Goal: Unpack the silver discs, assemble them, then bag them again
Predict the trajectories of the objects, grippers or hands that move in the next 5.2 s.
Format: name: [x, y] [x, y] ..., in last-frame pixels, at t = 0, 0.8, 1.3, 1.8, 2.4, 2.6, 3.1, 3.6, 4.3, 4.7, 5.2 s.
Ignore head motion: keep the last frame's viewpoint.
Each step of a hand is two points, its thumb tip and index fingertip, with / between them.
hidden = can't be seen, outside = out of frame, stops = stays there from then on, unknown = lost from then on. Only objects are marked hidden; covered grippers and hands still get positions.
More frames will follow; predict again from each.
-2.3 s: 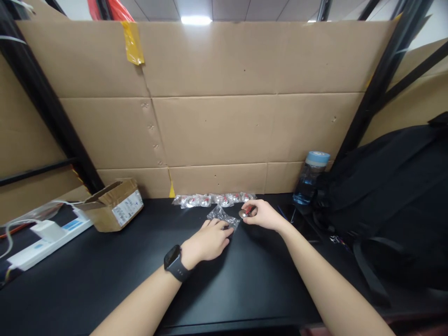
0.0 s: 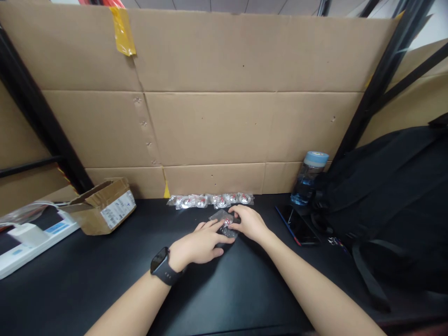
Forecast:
silver disc with red center: [228, 222] [226, 219] [225, 221] [224, 217] [225, 219] [224, 218] [226, 214] [226, 220] [225, 218] [239, 204] [241, 205]
small clear plastic bag: [225, 225] [226, 224] [226, 222] [224, 217] [225, 219] [224, 218] [226, 216] [226, 221] [225, 219] [238, 204] [240, 205]
left hand: [221, 254]/[235, 242] [217, 246]/[224, 242] [220, 225]/[219, 225] [215, 219]/[215, 225] [212, 228]/[223, 220] [218, 226]/[222, 221] [221, 215]/[217, 218] [225, 212]/[226, 209] [224, 212]/[224, 214] [223, 219]/[222, 209] [221, 227]/[224, 224]
right hand: [230, 228]/[230, 215] [229, 225]/[227, 212] [233, 222]/[234, 222] [236, 217]/[236, 220] [235, 223]/[226, 218] [231, 219]/[227, 219] [229, 216]/[228, 211] [227, 220]/[225, 218] [225, 226]/[224, 217] [245, 209]/[242, 197] [249, 204]/[251, 199]

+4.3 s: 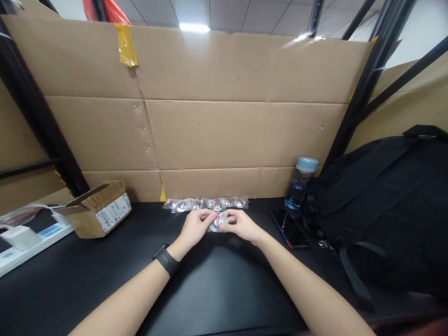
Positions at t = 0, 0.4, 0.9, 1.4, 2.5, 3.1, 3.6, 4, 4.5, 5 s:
silver disc with red center: [219, 221] [234, 207] stops
small clear plastic bag: [219, 222] [232, 207] stops
left hand: [218, 215]/[219, 218] [217, 222]/[217, 212] [215, 230]/[218, 227] [217, 232]/[218, 222] [160, 299]/[167, 273] [162, 296]/[169, 271] [162, 296]/[168, 272] [162, 299]/[167, 273] stops
right hand: [219, 229]/[218, 220] [239, 212]/[236, 201] [243, 208]/[245, 203] [241, 223]/[242, 217] [272, 290]/[266, 268] [274, 287]/[268, 270] [276, 288]/[268, 271] [276, 288]/[268, 271] [240, 219]/[232, 206] [238, 217]/[235, 202]

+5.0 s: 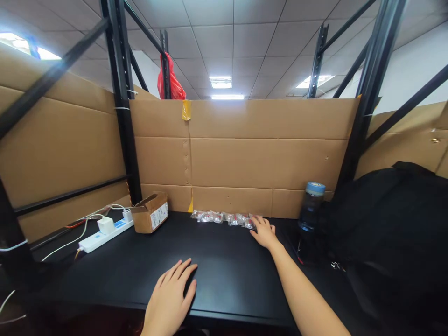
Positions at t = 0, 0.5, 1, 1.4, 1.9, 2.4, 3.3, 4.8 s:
silver disc with red center: [249, 224] [250, 233] [248, 228] [241, 233] hidden hidden [247, 245] [247, 245]
small clear plastic bag: [249, 224] [248, 233] [245, 227] [241, 233] [244, 218] [238, 227] [223, 216] [188, 220]
silver disc with red center: hidden hidden hidden hidden hidden hidden [254, 218] [256, 230]
small clear plastic bag: hidden hidden hidden hidden hidden hidden [253, 218] [254, 230]
left hand: [193, 281]/[197, 267] [229, 223]/[232, 226] [235, 229]/[238, 227] [237, 232]/[237, 234] [238, 229]/[238, 221] [238, 226]/[233, 209] [223, 223]/[219, 204] [238, 245]/[243, 236]
right hand: [253, 231]/[251, 217] [251, 240]/[247, 232] [246, 232]/[246, 233] [243, 224]/[240, 225] [252, 213]/[249, 208] [245, 219]/[242, 220] [250, 223]/[248, 214] [256, 239]/[253, 230]

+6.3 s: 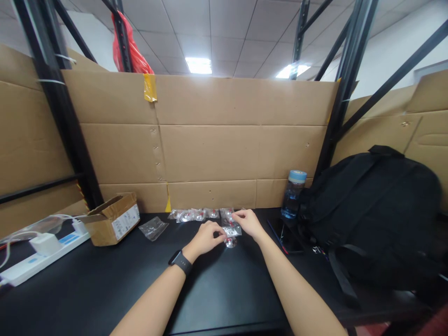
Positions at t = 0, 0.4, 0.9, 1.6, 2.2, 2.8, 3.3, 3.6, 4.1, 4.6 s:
small clear plastic bag: [232, 225] [232, 222] [225, 226] [223, 221] [156, 212] [155, 217] [155, 222] stops
silver disc with red center: hidden hidden hidden hidden [246, 214] [246, 214] [229, 225] [226, 223] [228, 232] [228, 232]
small clear plastic bag: hidden hidden hidden hidden [245, 213] [245, 213] [228, 224] [226, 220] [231, 215] [223, 218]
left hand: [227, 237]/[226, 239] [225, 232]/[224, 236] [223, 223]/[218, 209] [219, 228]/[221, 210] [157, 217]/[155, 212] [166, 213]/[160, 204] [230, 234]/[228, 216] [219, 224]/[219, 215] [222, 226]/[220, 214] [221, 221]/[215, 210]
right hand: [232, 216]/[230, 220] [235, 209]/[231, 210] [226, 215]/[226, 208] [229, 220]/[230, 200] [249, 215]/[247, 212] [247, 217]/[245, 213] [230, 214]/[229, 214] [228, 223]/[229, 208] [239, 206]/[235, 205] [226, 220]/[230, 203]

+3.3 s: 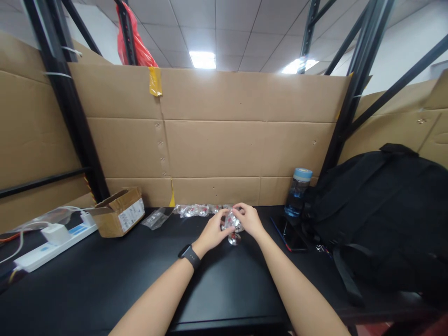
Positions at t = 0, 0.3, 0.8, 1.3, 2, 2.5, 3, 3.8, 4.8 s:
small clear plastic bag: [232, 219] [229, 216] [234, 211] [227, 213] [226, 211] [210, 201] [142, 212] [162, 206] hidden
left hand: [233, 229]/[231, 212] [223, 220]/[222, 211] [226, 221]/[223, 209] [225, 216]/[218, 205] [222, 218]/[218, 198] [209, 204]/[210, 199] [147, 208]/[149, 207] [161, 209]/[164, 205] unknown
right hand: [233, 210]/[232, 209] [232, 219]/[232, 204] [243, 202]/[239, 201] [230, 215]/[234, 199] [233, 209]/[231, 202] [236, 207]/[236, 201] [235, 210]/[235, 203] [235, 211]/[234, 204] [233, 214]/[232, 209]

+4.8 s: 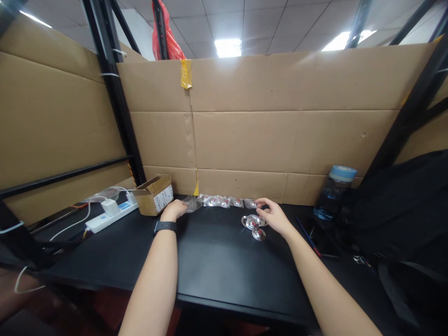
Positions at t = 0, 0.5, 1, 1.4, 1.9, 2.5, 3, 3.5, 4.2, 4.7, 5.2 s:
silver disc with red center: [251, 203] [251, 203] [251, 203] [251, 203] [261, 207] [268, 209] [271, 210] [273, 209] [256, 215] [255, 217] [254, 221]
small clear plastic bag: [251, 203] [251, 203] [251, 203] [251, 203] [261, 207] [267, 209] [270, 210] [272, 209] [256, 213] stops
right hand: [257, 210]/[255, 204] [258, 211]/[255, 206] [263, 210]/[260, 210] [254, 209]/[249, 210] [264, 214]/[261, 205] [275, 220]/[267, 209] [276, 215]/[272, 210] [275, 211]/[272, 209] [256, 207]/[254, 207] [257, 205]/[255, 210] [256, 203]/[253, 207]

